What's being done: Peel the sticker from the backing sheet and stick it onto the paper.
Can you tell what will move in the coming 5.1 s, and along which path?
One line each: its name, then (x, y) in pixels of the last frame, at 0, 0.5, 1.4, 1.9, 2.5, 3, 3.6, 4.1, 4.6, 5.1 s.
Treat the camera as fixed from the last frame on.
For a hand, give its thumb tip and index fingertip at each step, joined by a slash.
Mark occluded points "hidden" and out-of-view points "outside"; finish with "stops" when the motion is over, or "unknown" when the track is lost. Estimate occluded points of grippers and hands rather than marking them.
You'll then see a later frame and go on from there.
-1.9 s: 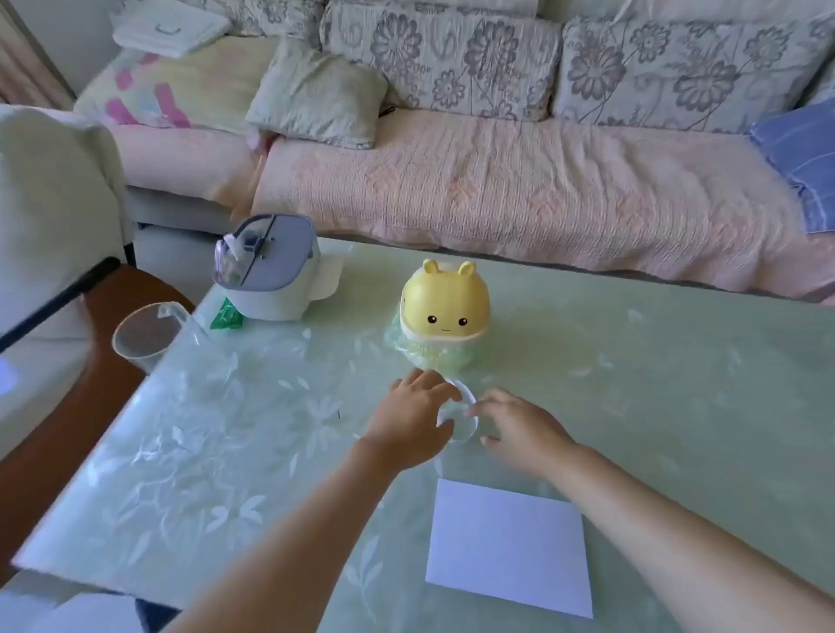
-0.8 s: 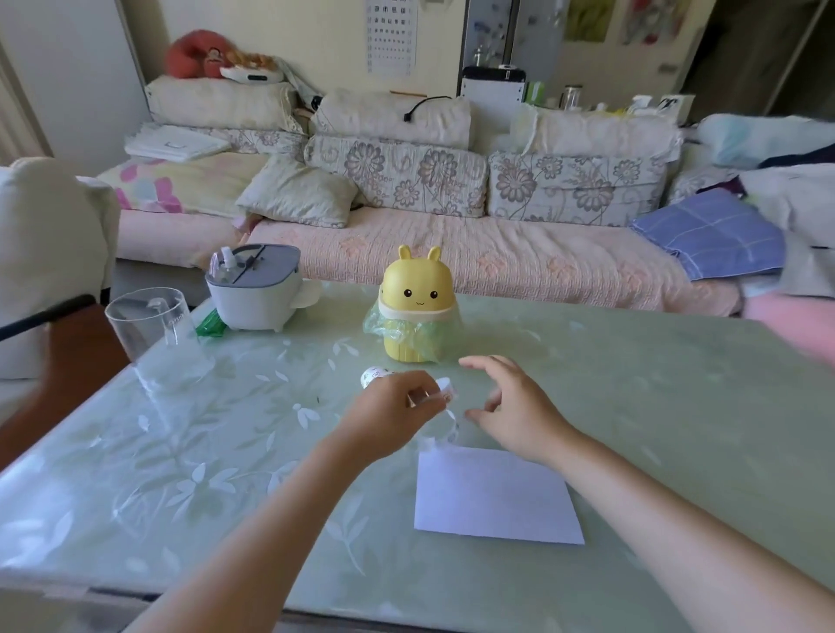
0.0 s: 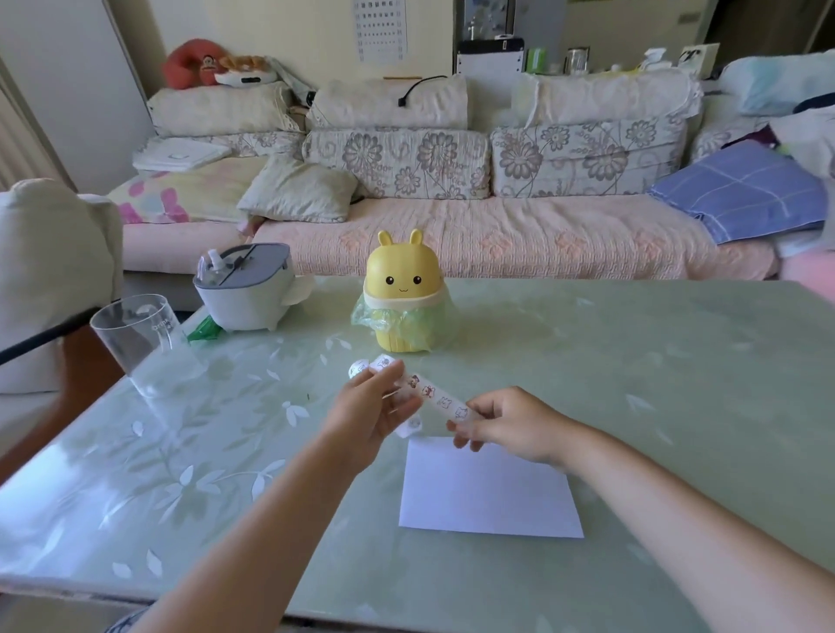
curled white sticker backing strip: (415, 389) (411, 383) (395, 382) (398, 379) (398, 379) (416, 391) stops
small pale cartoon sticker: hidden hidden hidden (423, 410) (432, 419) (442, 424) (434, 441) (420, 456) (419, 458) hidden
left hand: (403, 367)/(406, 373) (414, 379)/(420, 417) (409, 397)/(415, 406) (420, 401)/(428, 410) (390, 398)/(382, 419) (436, 478)/(442, 453) (427, 487)/(428, 464) (418, 503)/(425, 470) (416, 500)/(422, 460) (412, 487)/(420, 461)
right hand: (453, 423)/(452, 435) (432, 404)/(432, 402) (420, 408)/(410, 398) (434, 413)/(421, 405) (442, 419)/(440, 425) (464, 468)/(442, 424) (441, 434)/(440, 440) (423, 450)/(424, 457) (414, 452)/(425, 454) (442, 472)/(421, 460)

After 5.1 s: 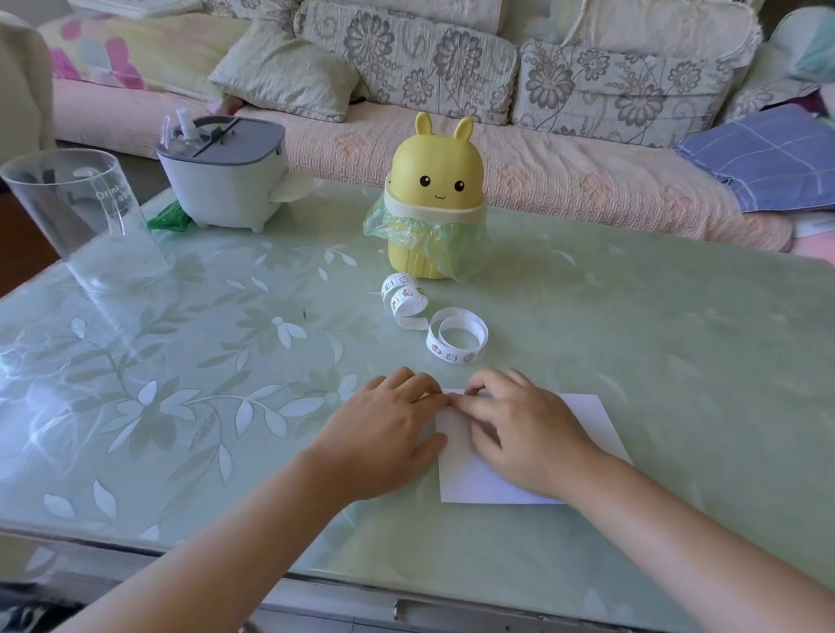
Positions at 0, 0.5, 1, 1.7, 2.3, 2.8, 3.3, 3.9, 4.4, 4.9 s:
small red-brown cartoon sticker: hidden hidden hidden hidden hidden hidden hidden (452, 342) (466, 378) (471, 401)
left hand: (441, 432)/(445, 402) (449, 432)/(449, 397) (452, 431)/(447, 395) (432, 351)/(444, 329) (448, 335)/(450, 344) (450, 319)/(458, 333) (447, 329)/(454, 343) (441, 329)/(450, 347) (433, 320)/(428, 316) (451, 415)/(455, 390)
right hand: (475, 418)/(446, 401) (478, 430)/(458, 398) (480, 430)/(451, 405) (494, 353)/(476, 331) (485, 335)/(480, 315) (461, 328)/(472, 318) (461, 340)/(459, 330) (462, 343)/(455, 338) (468, 370)/(469, 372) (473, 391)/(471, 398)

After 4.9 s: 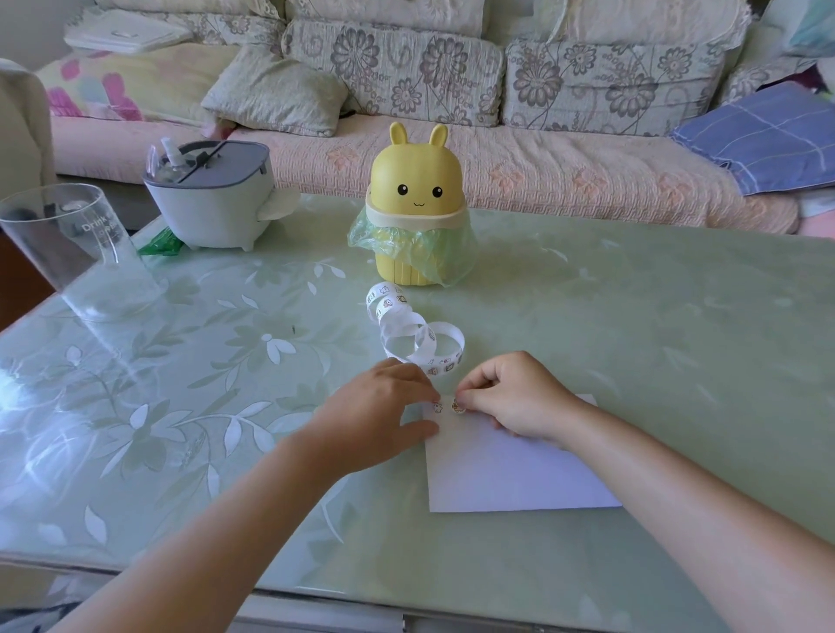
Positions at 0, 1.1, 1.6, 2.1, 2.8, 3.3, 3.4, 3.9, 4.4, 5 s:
curled white sticker backing strip: (414, 334) (414, 334) (414, 334) (414, 334) (414, 334) (422, 334) (428, 331) (419, 339) (430, 346) (420, 339)
left hand: (439, 422)/(443, 397) (441, 434)/(454, 412) (452, 442)/(454, 412) (452, 453)/(443, 388) (397, 365)/(409, 350) (420, 359)/(420, 362) (426, 344)/(420, 355) (432, 323)/(432, 334) (429, 342)/(434, 352) (429, 336)/(431, 349)
right hand: (460, 397)/(459, 404) (453, 397)/(460, 386) (480, 452)/(464, 397) (482, 456)/(462, 393) (477, 377)/(456, 364) (456, 359)/(445, 332) (454, 352)/(461, 313) (430, 341)/(424, 353) (450, 329)/(457, 317) (440, 350)/(435, 336)

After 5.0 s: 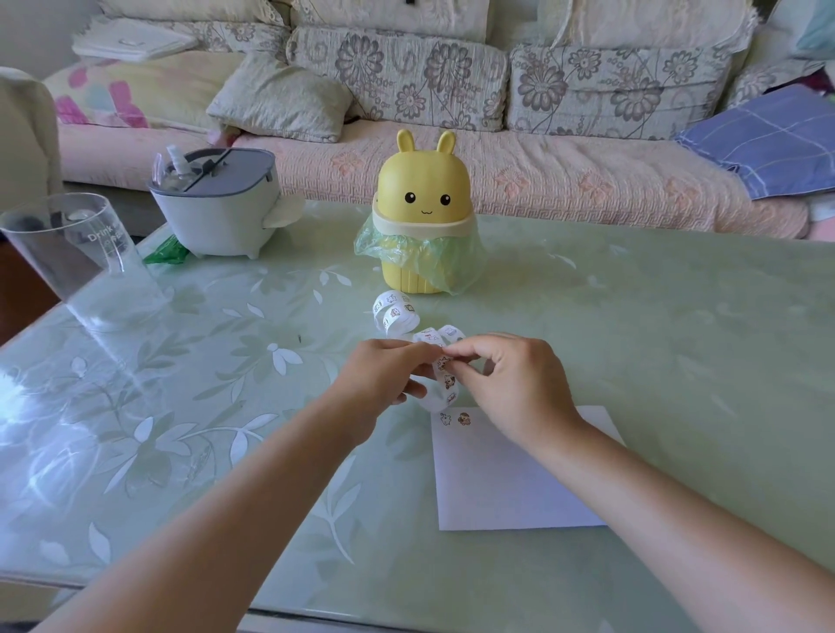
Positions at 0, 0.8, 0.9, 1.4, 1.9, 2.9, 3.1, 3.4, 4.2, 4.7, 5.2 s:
curled white sticker backing strip: (428, 350) (434, 348) (418, 337) stops
small round cartoon sticker: (445, 359) (485, 402) (491, 413) (485, 419) stops
left hand: (438, 348)/(440, 360) (442, 362)/(440, 345) (459, 386)/(469, 383) (441, 429)/(464, 424) (442, 431)/(470, 424) (471, 450)/(475, 416) (470, 451)/(475, 420) (471, 452)/(490, 421) (416, 356)/(410, 363) (419, 350)/(419, 370) (420, 351)/(433, 365)
right hand: (449, 361)/(444, 347) (488, 400)/(488, 404) (492, 409)/(495, 414) (487, 413)/(489, 418) (486, 414)/(484, 417) (497, 451)/(485, 412) (502, 457)/(488, 414) (501, 461)/(487, 414) (457, 365)/(449, 353) (428, 367)/(437, 358) (432, 365)/(431, 354)

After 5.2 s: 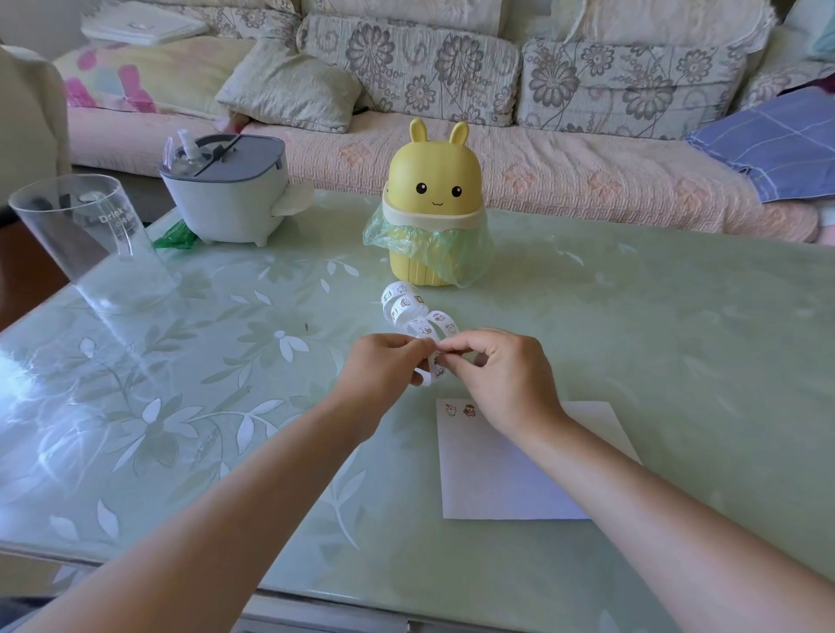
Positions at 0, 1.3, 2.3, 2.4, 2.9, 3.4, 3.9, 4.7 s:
small dark-patterned cartoon sticker: (437, 350) (513, 410) stops
left hand: (428, 341)/(440, 356) (484, 426)/(488, 428) (477, 425)/(498, 419) (477, 426)/(495, 420) (497, 437)/(496, 407) (497, 443)/(509, 421) (498, 446)/(490, 418) (442, 366)/(431, 345)
right hand: (439, 356)/(439, 345) (518, 402)/(515, 408) (507, 401)/(509, 403) (502, 398)/(507, 388) (528, 435)/(507, 404) (539, 453)/(518, 416) (539, 450)/(515, 400) (463, 342)/(456, 327)

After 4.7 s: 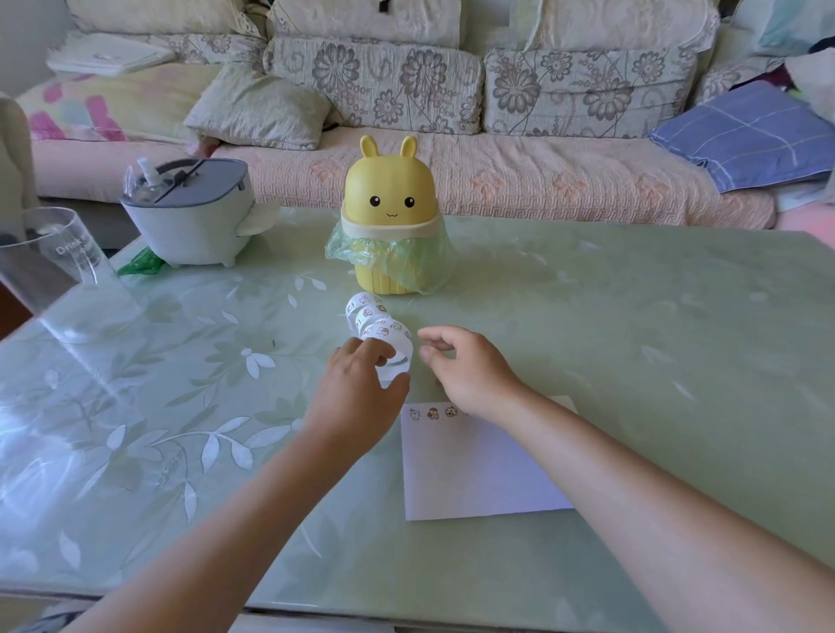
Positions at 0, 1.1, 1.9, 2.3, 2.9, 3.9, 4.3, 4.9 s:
curled white sticker backing strip: (382, 335) (384, 353) (379, 346) (376, 344) (385, 340) stops
small outlined cartoon sticker: hidden hidden (385, 361) (383, 365) (480, 394) (486, 410) (485, 410) hidden
left hand: (402, 372)/(392, 352) (385, 361)/(391, 368) (377, 355)/(384, 365) (358, 352)/(362, 372) (454, 417)/(467, 404) (462, 437)/(481, 409) (452, 437)/(475, 423) (483, 437)/(479, 409)
right hand: (422, 347)/(417, 333) (399, 342)/(402, 343) (387, 364)/(385, 357) (385, 364)/(388, 363) (486, 391)/(485, 394) (493, 406)/(489, 411) (493, 401)/(490, 404) (490, 429)/(487, 402)

